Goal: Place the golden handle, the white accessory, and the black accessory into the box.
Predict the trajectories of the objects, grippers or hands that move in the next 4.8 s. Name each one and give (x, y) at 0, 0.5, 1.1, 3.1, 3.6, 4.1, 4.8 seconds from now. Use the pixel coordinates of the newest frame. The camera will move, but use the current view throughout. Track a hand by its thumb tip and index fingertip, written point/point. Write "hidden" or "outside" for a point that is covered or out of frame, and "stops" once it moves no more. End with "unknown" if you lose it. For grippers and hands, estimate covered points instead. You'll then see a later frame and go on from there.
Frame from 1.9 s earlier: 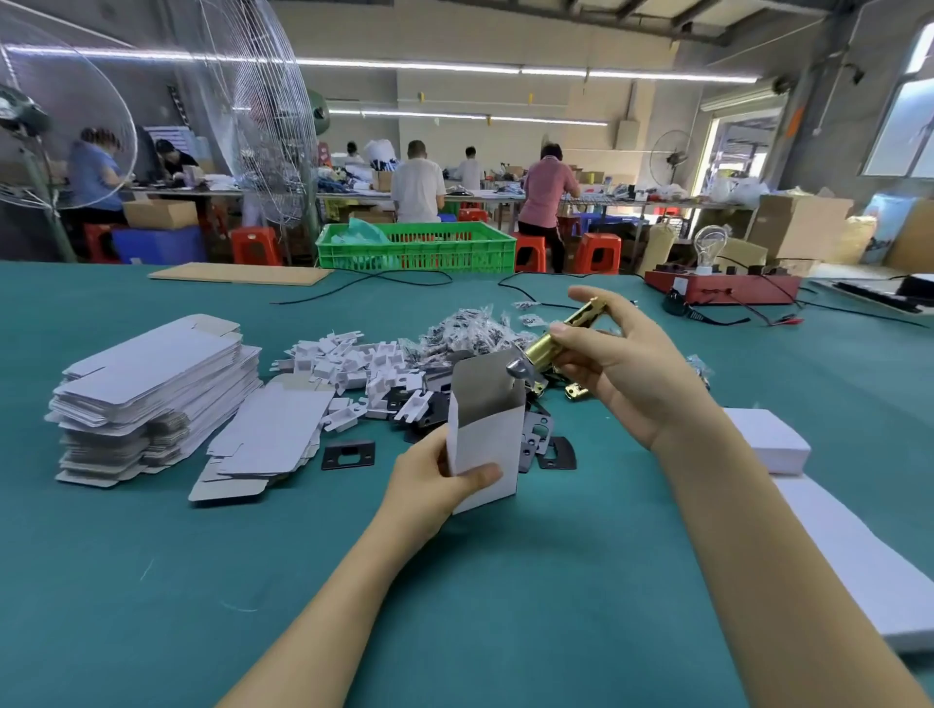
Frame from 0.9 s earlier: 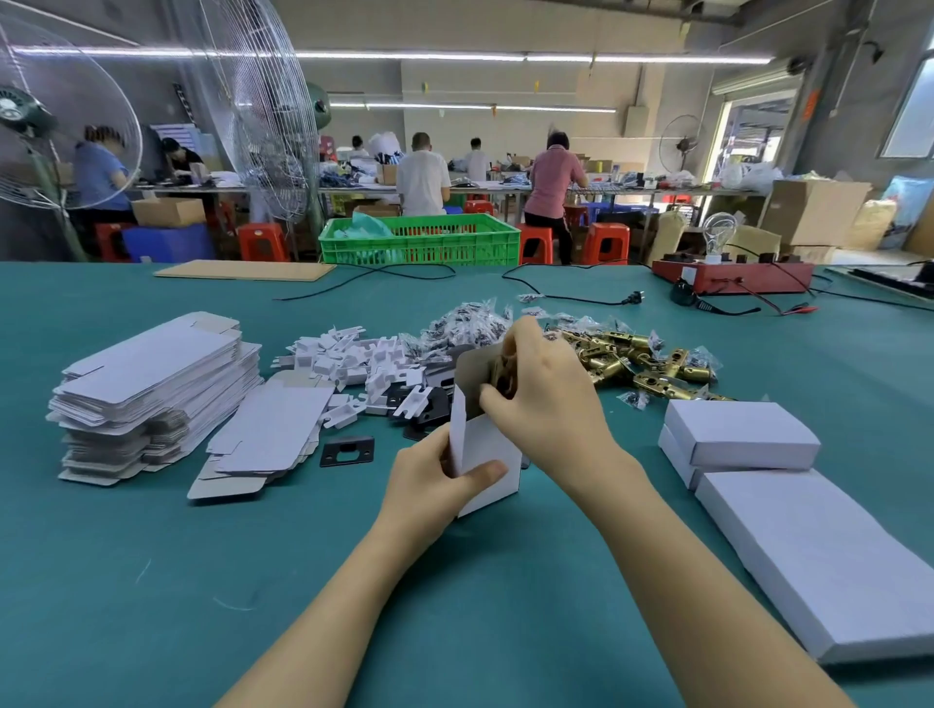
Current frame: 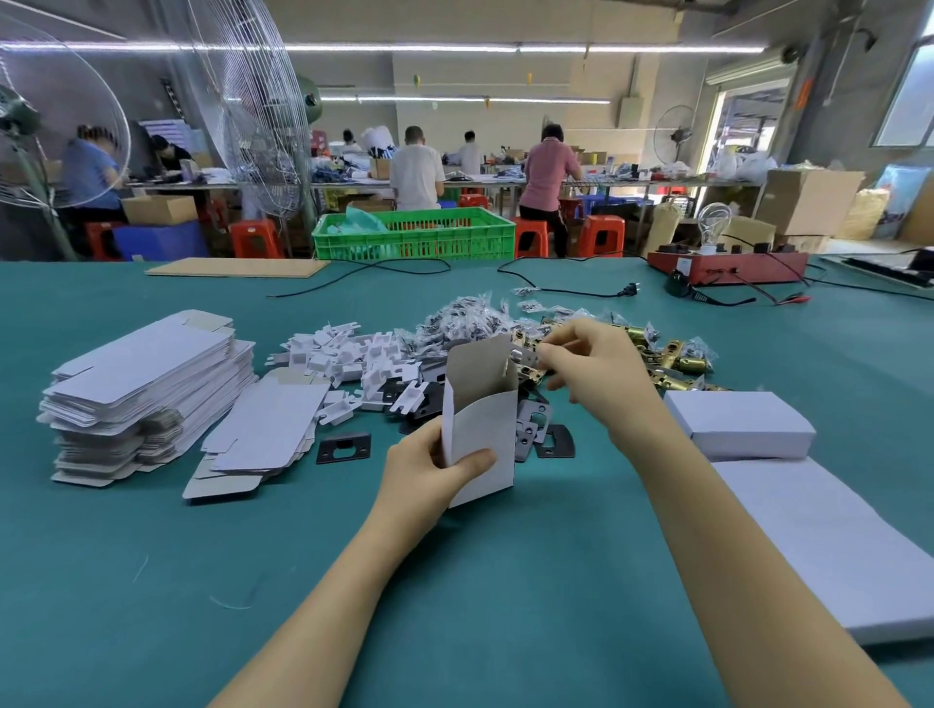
white plastic accessory: hidden hidden hidden hidden hidden (479, 272) (583, 283)
black strike plate: (555, 442) (555, 442) (580, 409) (553, 439) stops
right hand: (542, 347)/(539, 353) (557, 412)/(565, 410) (595, 415)/(593, 426) unknown

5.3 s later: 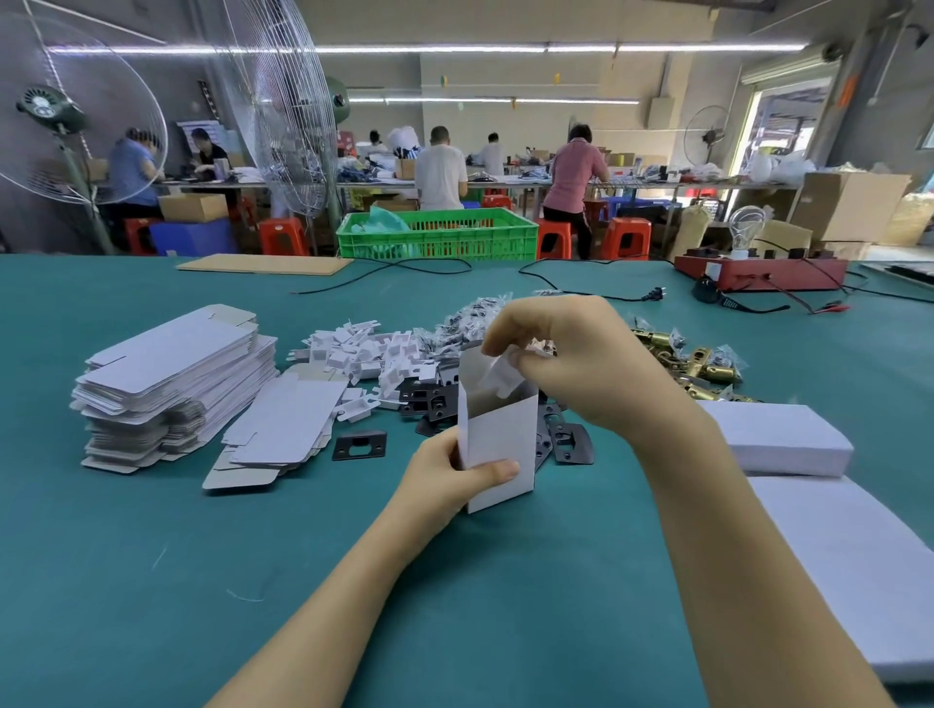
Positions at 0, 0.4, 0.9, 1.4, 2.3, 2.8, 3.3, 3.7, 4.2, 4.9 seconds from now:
small white cardboard box: (499, 436) (501, 446) (501, 433) (495, 430) (500, 431) (501, 430) (500, 434) (501, 437) (498, 437) (458, 414)
white plastic accessory: (505, 372) (486, 399) hidden hidden hidden hidden hidden hidden hidden hidden
black strike plate: (572, 444) (572, 444) (572, 444) (570, 443) (594, 363) (591, 323) (494, 321) (519, 375) (495, 394) hidden
left hand: (517, 467)/(511, 438) (518, 468)/(512, 440) (515, 469)/(511, 440) (512, 465)/(502, 437) (516, 471)/(508, 440) (516, 470)/(509, 438) (516, 468)/(510, 436) (517, 471)/(515, 438) (513, 470)/(513, 438) (481, 432)/(470, 417)
right hand: (528, 352)/(484, 354) (512, 379)/(462, 377) (576, 339)/(566, 320) (594, 432)/(596, 438) (611, 388)/(600, 374) (600, 337)/(602, 319) (494, 325)/(497, 318) (525, 351)/(516, 356) (499, 376)/(496, 377) (620, 330)/(612, 337)

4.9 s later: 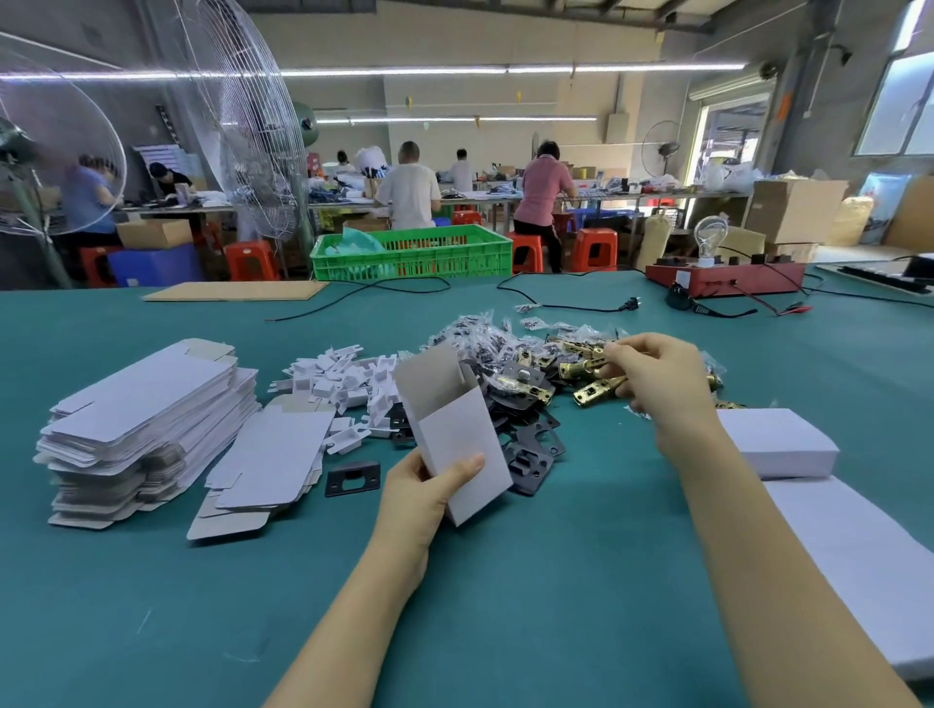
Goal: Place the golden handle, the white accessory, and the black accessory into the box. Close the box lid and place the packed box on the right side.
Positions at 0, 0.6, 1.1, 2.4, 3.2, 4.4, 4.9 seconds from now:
small white cardboard box: (457, 441) (467, 444) (478, 447) (506, 469) (495, 456) (518, 474) (519, 479)
left hand: (482, 459)/(468, 443) (490, 467)/(478, 447) (499, 474)/(485, 448) (528, 496)/(514, 462) (515, 484)/(506, 447) (498, 431)/(517, 424) (490, 445)/(509, 403)
right hand: (611, 347)/(604, 355) (485, 401)/(485, 380) (571, 393)/(562, 373) (505, 378)/(529, 411) (555, 342)/(543, 372) (553, 413)/(496, 424) (534, 425)/(503, 422)

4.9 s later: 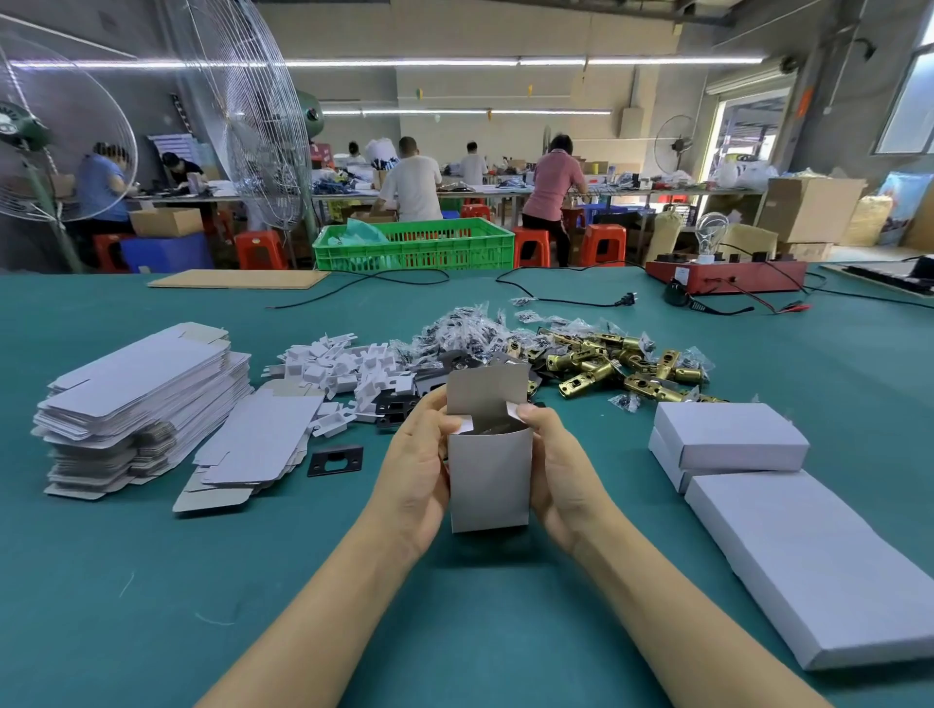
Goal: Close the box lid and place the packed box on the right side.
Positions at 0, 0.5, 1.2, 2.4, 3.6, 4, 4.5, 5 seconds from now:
small white cardboard box: (489, 461) (490, 469) (490, 468) (485, 462) (485, 467) (484, 465) (486, 453) (510, 467)
left hand: (463, 429)/(482, 388) (486, 412)/(501, 387) (467, 411)/(484, 398) (468, 414)/(478, 393) (467, 421)/(478, 421) (469, 432)/(478, 420) (502, 442)/(467, 394) (496, 451)/(497, 444)
right hand: (505, 410)/(477, 406) (514, 388)/(501, 388) (527, 420)/(498, 407) (517, 416)/(506, 398) (513, 421)/(499, 416) (493, 428)/(500, 413) (500, 421)/(503, 398) (492, 440)/(520, 403)

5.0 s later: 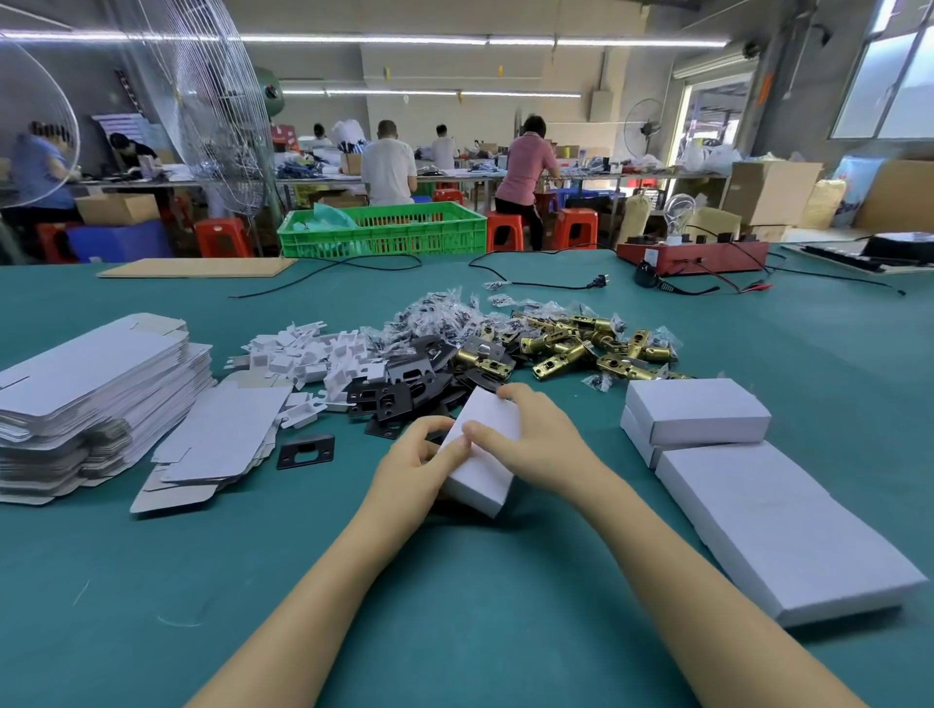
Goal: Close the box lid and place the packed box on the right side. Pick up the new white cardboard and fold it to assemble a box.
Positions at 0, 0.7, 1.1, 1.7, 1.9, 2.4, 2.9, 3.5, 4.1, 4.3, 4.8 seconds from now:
small white cardboard box: (483, 450) (562, 417) (807, 449) (762, 462) (750, 465) (760, 458) stops
white cardboard box blank: (225, 428) (225, 428) (225, 428) (225, 428) (225, 428) (225, 428) (225, 428) (229, 419) (309, 333) (498, 385) (470, 402)
left hand: (469, 434)/(469, 427) (439, 411)/(468, 444) (449, 416)/(475, 451) (455, 423)/(475, 453) (457, 423)/(475, 454) (464, 443)/(478, 463) (447, 438)/(463, 440) (263, 441)/(232, 444) (298, 387)/(293, 377) (452, 432)/(452, 412) (430, 431)/(429, 421)
right hand: (465, 423)/(492, 385) (526, 432)/(565, 378) (715, 445)/(791, 424) unknown

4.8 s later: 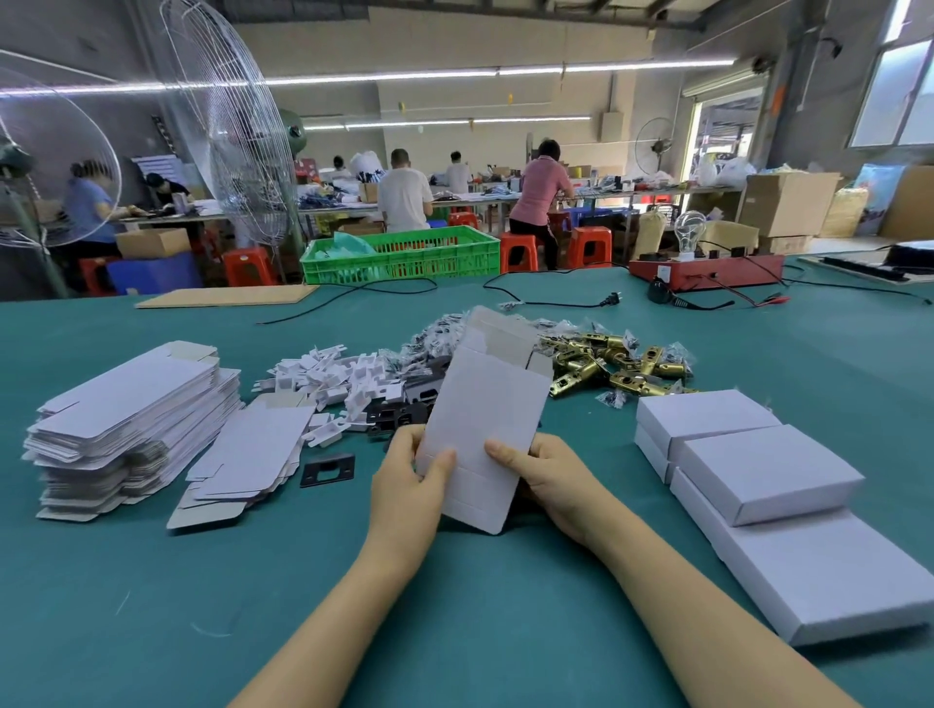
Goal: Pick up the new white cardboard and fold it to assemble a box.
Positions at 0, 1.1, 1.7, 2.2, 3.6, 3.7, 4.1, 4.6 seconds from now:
white cardboard box blank: (485, 420) (500, 405) (471, 407) (473, 421) (501, 421) (506, 423) (498, 430) (489, 427)
left hand: (447, 449)/(446, 439) (446, 430)/(463, 422) (503, 455)/(401, 380) (478, 480)/(421, 419) (483, 421)/(489, 419) (491, 425)/(490, 414) (487, 411)/(469, 362) (479, 405)/(453, 346)
right hand: (486, 441)/(472, 439) (525, 376)/(534, 367) (485, 367)/(502, 386) (471, 390)/(485, 396) (540, 350)/(523, 385) (562, 345)/(527, 372) (558, 352)/(511, 377) (545, 329)/(488, 345)

